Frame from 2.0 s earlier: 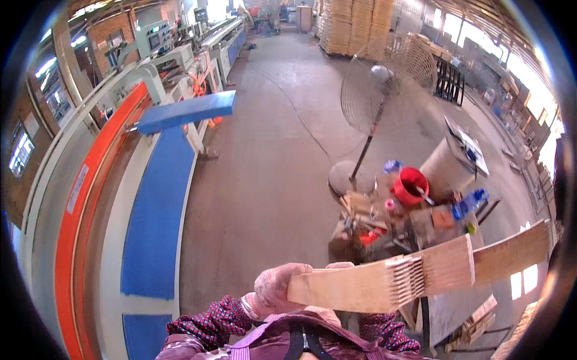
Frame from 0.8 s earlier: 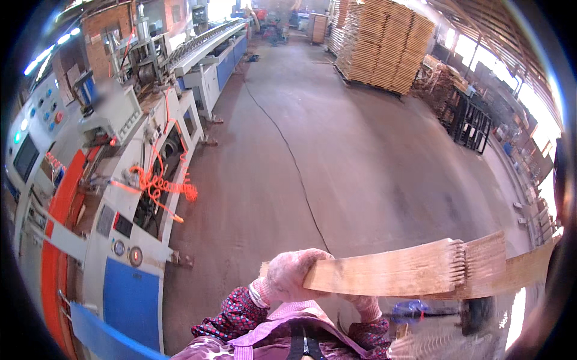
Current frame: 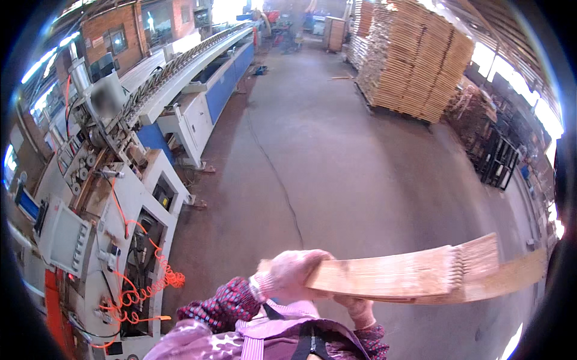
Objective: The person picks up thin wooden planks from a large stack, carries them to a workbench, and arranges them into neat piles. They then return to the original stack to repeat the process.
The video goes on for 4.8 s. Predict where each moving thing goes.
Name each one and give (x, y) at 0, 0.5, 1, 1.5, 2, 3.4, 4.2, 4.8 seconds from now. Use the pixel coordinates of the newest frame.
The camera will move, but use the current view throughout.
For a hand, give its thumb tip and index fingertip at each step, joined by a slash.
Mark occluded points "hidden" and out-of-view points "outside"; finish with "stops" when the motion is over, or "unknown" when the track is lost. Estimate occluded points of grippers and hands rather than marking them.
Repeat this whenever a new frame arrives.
bundle of thin wooden planks: (397, 276) (385, 150) (377, 91) (358, 66) (341, 51) (327, 33) (325, 30) (326, 28)
left hand: (328, 293)/(330, 262) (345, 146)/(346, 128) (344, 90)/(344, 81) (338, 64)/(339, 58) (324, 48)/(323, 44) (312, 30)/(312, 29) (313, 28)/(313, 28) (316, 25)/(316, 24)
right hand: (329, 295)/(339, 275) (348, 166)/(346, 162) (353, 99)/(349, 103) (346, 68)/(343, 71) (328, 60)/(327, 61) (315, 42)/(316, 42) (316, 34)/(316, 35) (320, 32)/(321, 33)

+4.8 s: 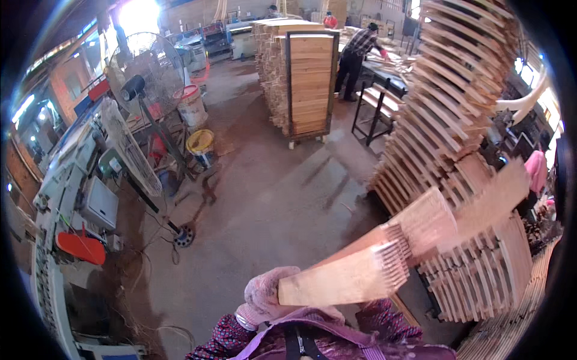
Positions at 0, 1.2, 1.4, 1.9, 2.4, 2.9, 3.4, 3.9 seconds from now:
bundle of thin wooden planks: (379, 261) (272, 81) (263, 71) (248, 49) (242, 48) (246, 41) (247, 36) (251, 35)
left hand: (306, 303)/(295, 275) (242, 93)/(238, 88) (236, 81)/(231, 75) (230, 62)/(229, 59) (227, 57)/(225, 55) (232, 51)/(231, 48) (236, 43)/(236, 41) (239, 41)/(240, 40)
right hand: (333, 289)/(333, 267) (258, 106)/(258, 104) (249, 94)/(249, 93) unknown

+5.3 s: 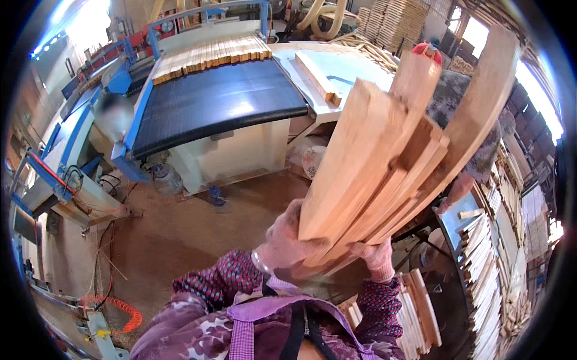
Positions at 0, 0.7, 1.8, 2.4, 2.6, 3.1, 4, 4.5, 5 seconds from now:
bundle of thin wooden planks: (379, 171) (368, 90) (341, 99) (335, 97) (335, 96) (334, 90) (323, 89) stops
single long wooden plank: (315, 76) (315, 76) hidden hidden (348, 71) (348, 61) (344, 60) (338, 61) (337, 66)
left hand: (333, 243)/(320, 204) (361, 78)/(358, 80) (338, 77)/(326, 62) (326, 92)/(312, 84) (325, 95)/(311, 83) (329, 99)/(312, 84) (311, 92)/(299, 78) (310, 97)/(296, 85) (304, 71)/(295, 65)
right hand: (351, 245)/(367, 220) (381, 80)/(376, 83) (355, 78)/(356, 89) (349, 85)/(350, 94) (350, 87)/(351, 93) (352, 86)/(353, 91) (342, 94)/(345, 95) (340, 88)/(342, 91) (330, 71)/(332, 69)

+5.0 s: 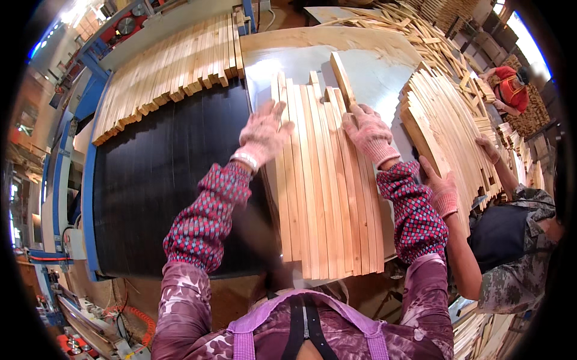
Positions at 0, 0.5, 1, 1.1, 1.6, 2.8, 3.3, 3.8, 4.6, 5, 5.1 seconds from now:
bundle of thin wooden planks: (323, 175) (319, 175) (319, 179) (318, 177) (317, 176) (326, 201) (328, 185) (326, 179) (343, 241) stops
single long wooden plank: (362, 144) (364, 155) (366, 161) (367, 162) (365, 162) (377, 190) (378, 160) stops
left hand: (293, 124)/(280, 103) (289, 111)/(264, 91) (291, 141)/(278, 115) (291, 153)/(276, 127) (311, 265)/(299, 231) (348, 290)/(326, 266) (362, 284)/(337, 258) (358, 272)/(325, 254) (320, 286)/(320, 266) (305, 278)/(288, 269) (309, 276)/(290, 266)
right hand: (350, 119)/(358, 108) (356, 112)/(359, 101) (353, 122)/(366, 109) (349, 137)/(368, 116) (351, 146)/(369, 125) (375, 229)/(379, 216) (382, 224)/(384, 212) (377, 217)/(379, 208) (374, 255)/(376, 238) (371, 251)/(372, 237) (371, 251)/(372, 237)

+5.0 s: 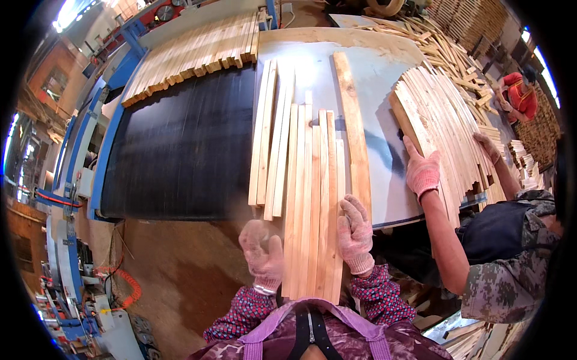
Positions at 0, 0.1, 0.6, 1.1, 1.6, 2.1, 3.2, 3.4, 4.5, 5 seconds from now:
bundle of thin wooden planks: (314, 198) (312, 199) (310, 196) (308, 196) (307, 199) (304, 197) (303, 195) (302, 194) (300, 257) (216, 171)
left hand: (273, 235)/(258, 221) (277, 234)/(259, 218) (276, 215)/(262, 208) (274, 208)/(260, 204) (286, 208)/(260, 199) (269, 235)/(248, 216) (272, 217)/(260, 197) (293, 256)/(259, 236) (262, 300)/(254, 231) (135, 155)/(126, 100)
right hand: (342, 218)/(344, 202) (342, 218)/(343, 202) (341, 219)/(341, 204) (340, 216)/(339, 202) (341, 215)/(340, 201) (340, 215)/(338, 202) (340, 217)/(340, 201) (340, 215)/(343, 197) (314, 298)/(355, 256) (169, 204)/(199, 175)

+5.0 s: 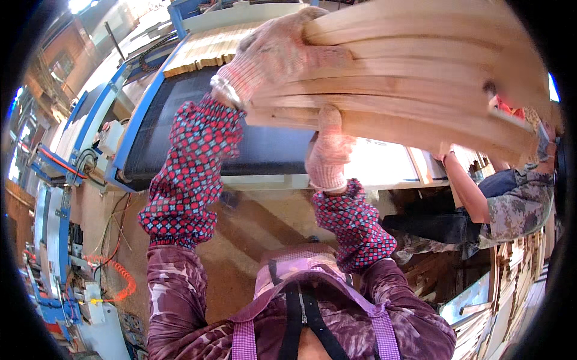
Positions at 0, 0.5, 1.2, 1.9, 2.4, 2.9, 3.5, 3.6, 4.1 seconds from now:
bundle of thin wooden planks: (392, 81) (318, 138) (300, 165) (299, 165) (269, 159) (245, 147) (241, 149) (239, 146) (214, 66)
left hand: (328, 57)/(326, 25) (313, 122)/(321, 85) (298, 158)/(326, 127) (300, 156)/(318, 121) (263, 144)/(277, 121) (242, 122)/(245, 97) (228, 135)/(219, 135) (227, 130)/(214, 125) (194, 53)/(171, 33)
right hand: (319, 110)/(337, 101) (269, 132)/(278, 120) (269, 151)/(286, 141) (263, 153)/(274, 144) (230, 146)/(232, 142) (192, 154)/(190, 160) (245, 124)/(262, 131) (246, 121)/(262, 130) (222, 27)/(242, 16)

